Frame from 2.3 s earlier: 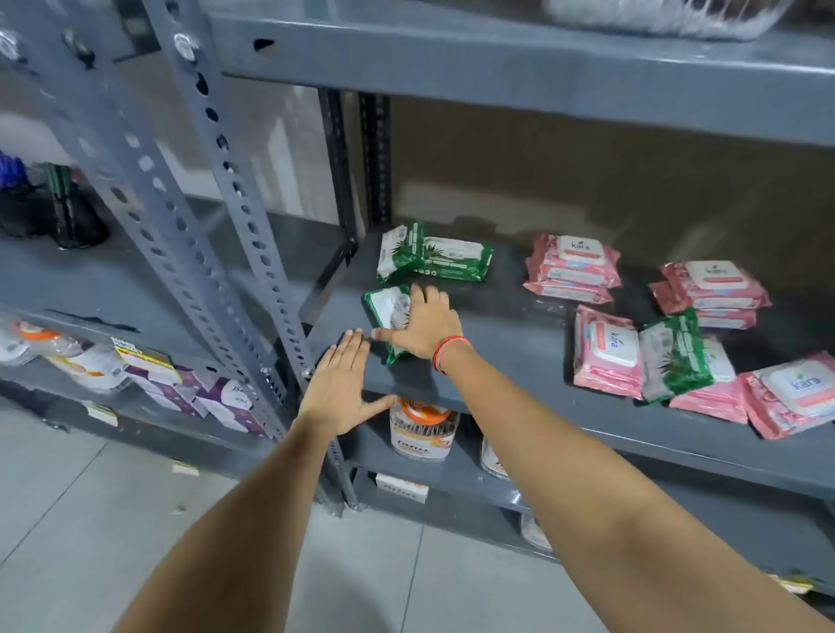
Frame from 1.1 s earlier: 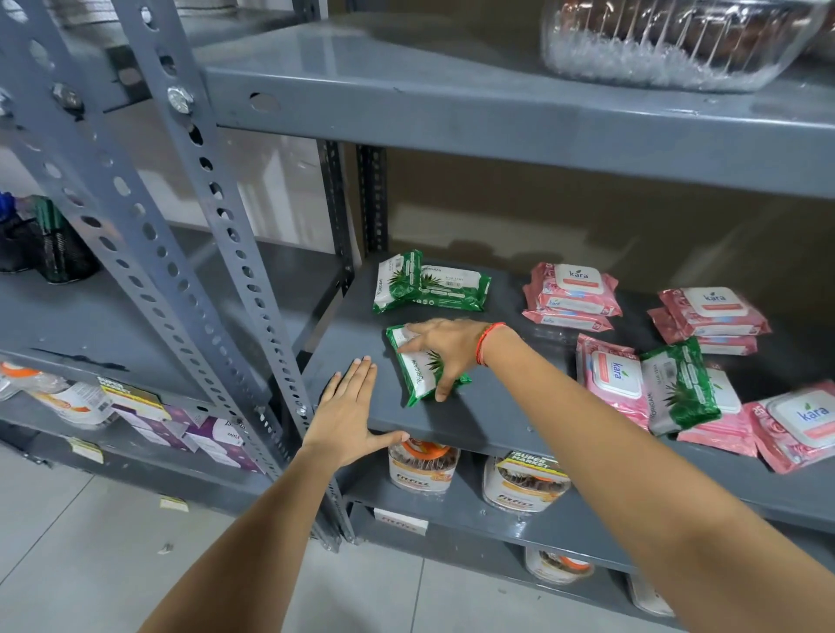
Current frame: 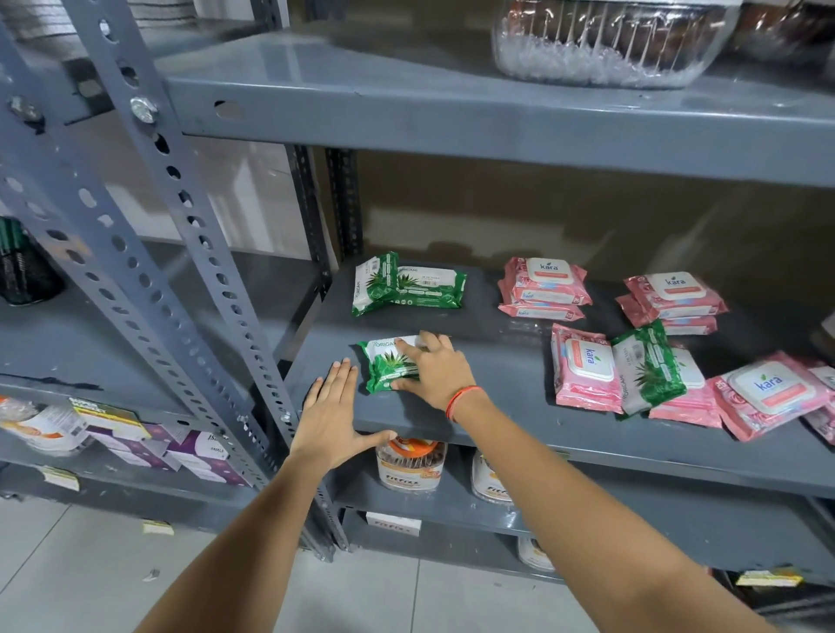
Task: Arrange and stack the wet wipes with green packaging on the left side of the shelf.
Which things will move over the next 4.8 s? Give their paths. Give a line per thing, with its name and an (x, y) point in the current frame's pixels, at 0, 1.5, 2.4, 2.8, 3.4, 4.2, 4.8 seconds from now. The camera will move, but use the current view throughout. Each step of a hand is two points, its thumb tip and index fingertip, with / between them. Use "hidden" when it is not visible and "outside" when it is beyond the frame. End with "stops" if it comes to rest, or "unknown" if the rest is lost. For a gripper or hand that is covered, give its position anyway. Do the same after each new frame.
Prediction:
green wet wipes pack: (397, 362) (406, 379) stops
green wet wipes pack: (647, 368) (647, 368) (664, 348) (496, 334) (421, 349) (403, 349) (399, 345)
left hand: (394, 432)/(350, 362) (455, 432)/(420, 357) (465, 433)/(437, 368) (414, 426)/(358, 352) (397, 433)/(339, 370) stops
right hand: (393, 380)/(399, 336) (570, 348)/(594, 329) (681, 355)/(692, 366) (509, 337)/(518, 347) (430, 347)/(432, 305) (372, 353)/(412, 322) (388, 374)/(409, 316)

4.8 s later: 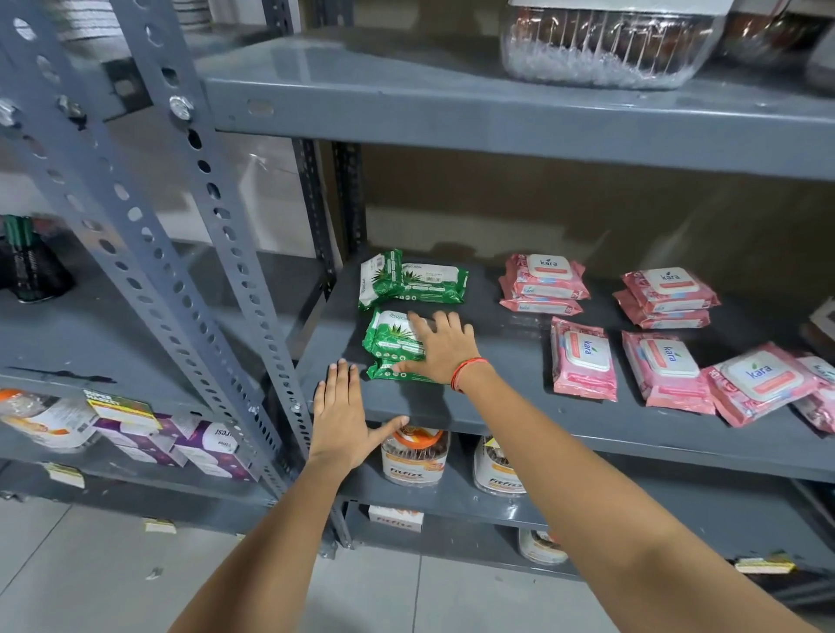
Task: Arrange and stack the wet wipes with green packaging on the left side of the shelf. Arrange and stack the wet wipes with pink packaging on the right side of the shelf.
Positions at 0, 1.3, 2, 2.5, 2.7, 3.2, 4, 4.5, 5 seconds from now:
pink wet wipes pack: (583, 359) (583, 359) (578, 359) (564, 371) (556, 370) (552, 366) (559, 384) stops
pink wet wipes pack: (668, 371) (668, 371) (668, 371) (668, 371) (668, 371) (668, 371) (660, 365) (601, 337) (562, 349)
left hand: (405, 417)/(349, 363) (448, 442)/(406, 381) (521, 434)/(498, 377) (518, 432)/(498, 378) (511, 425)/(498, 377) stops
right hand: (394, 366)/(413, 310) (460, 365)/(482, 302) (551, 356)/(601, 347) (538, 362)/(586, 348) (548, 381)/(570, 350) (556, 392)/(546, 338) (631, 369)/(686, 354) (587, 341)/(616, 336) (555, 347)/(587, 327)

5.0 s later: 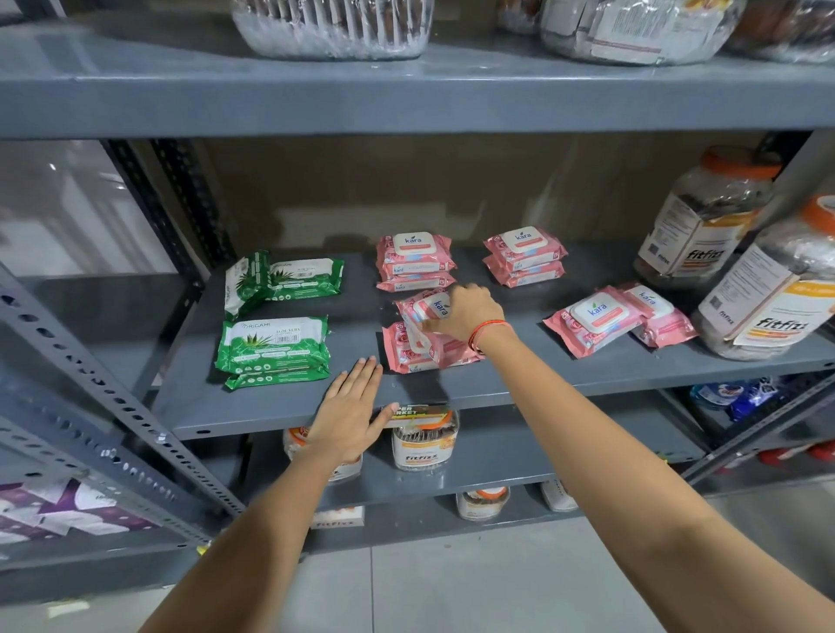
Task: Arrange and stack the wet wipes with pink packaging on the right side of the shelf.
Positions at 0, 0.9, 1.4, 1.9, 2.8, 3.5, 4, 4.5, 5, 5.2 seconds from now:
pink wet wipes pack: (594, 320) (594, 320) (594, 320) (604, 324) (585, 330) (605, 337) stops
pink wet wipes pack: (658, 315) (658, 315) (658, 315) (658, 315) (658, 315) (638, 309) (623, 295) (587, 305) (586, 312) (582, 312)
left hand: (393, 402)/(377, 360) (397, 404)/(378, 360) (412, 410)/(384, 369) (519, 401)/(513, 358) (510, 391)/(509, 357) (520, 402)/(509, 358) (520, 406)/(508, 360) (520, 405)/(509, 359) (515, 400)/(509, 358) (514, 399)/(509, 358)
right hand: (420, 320)/(450, 296) (449, 334)/(417, 297) (456, 336)/(450, 288) (573, 350)/(562, 298) (581, 357)/(561, 307) (615, 309)/(638, 295) (610, 295)/(638, 295) (578, 307)/(619, 287) (607, 326)/(588, 289) (595, 333)/(573, 288)

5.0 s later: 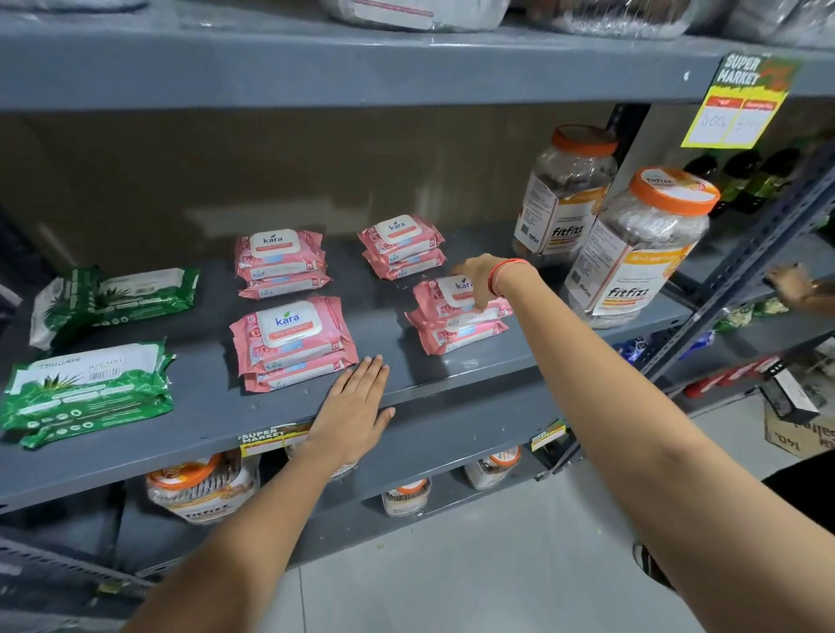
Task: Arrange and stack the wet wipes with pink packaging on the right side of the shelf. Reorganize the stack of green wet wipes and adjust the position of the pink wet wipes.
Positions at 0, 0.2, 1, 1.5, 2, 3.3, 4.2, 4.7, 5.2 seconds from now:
green wet wipes pack: (98, 422) (98, 422) (98, 422) (98, 422) (98, 422) (89, 424) (57, 419) stops
green wet wipes pack: (64, 308) (64, 308) (64, 308) (64, 308) (64, 308) (64, 308) (57, 307) (79, 309) (87, 290)
left hand: (393, 402)/(385, 358) (391, 401)/(385, 358) (452, 350)/(438, 292) (441, 337)/(441, 290) (298, 365)/(260, 319) (101, 417)/(17, 383) (62, 459)/(25, 433) (76, 452)/(44, 448) (78, 453)/(48, 450)
right hand: (475, 313)/(459, 277) (466, 321)/(445, 276) (478, 345)/(488, 272) (467, 335)/(477, 278) (327, 368)/(342, 286) (129, 428)/(116, 346) (22, 329)/(65, 284) (41, 302)/(106, 306) (67, 290)/(98, 293)

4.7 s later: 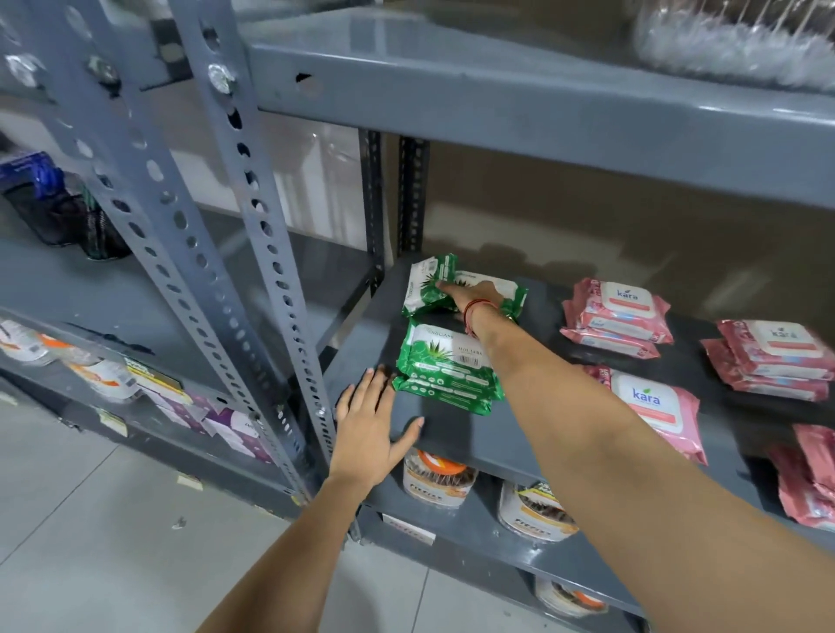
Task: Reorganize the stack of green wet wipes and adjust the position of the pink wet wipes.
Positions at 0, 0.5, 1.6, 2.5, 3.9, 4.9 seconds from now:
green wet wipes pack: (429, 285) (443, 273) (472, 282) (478, 282) (487, 280) (487, 280)
left hand: (416, 413)/(387, 390) (418, 415)/(388, 393) (418, 412)/(387, 397) (418, 413)/(390, 396) (435, 447)/(385, 376) (559, 527)/(530, 446)
right hand: (433, 279)/(459, 295) (451, 275)/(462, 283) (443, 311)/(472, 273) (447, 306)/(471, 260) (424, 400)/(428, 335) (579, 444)/(614, 396)

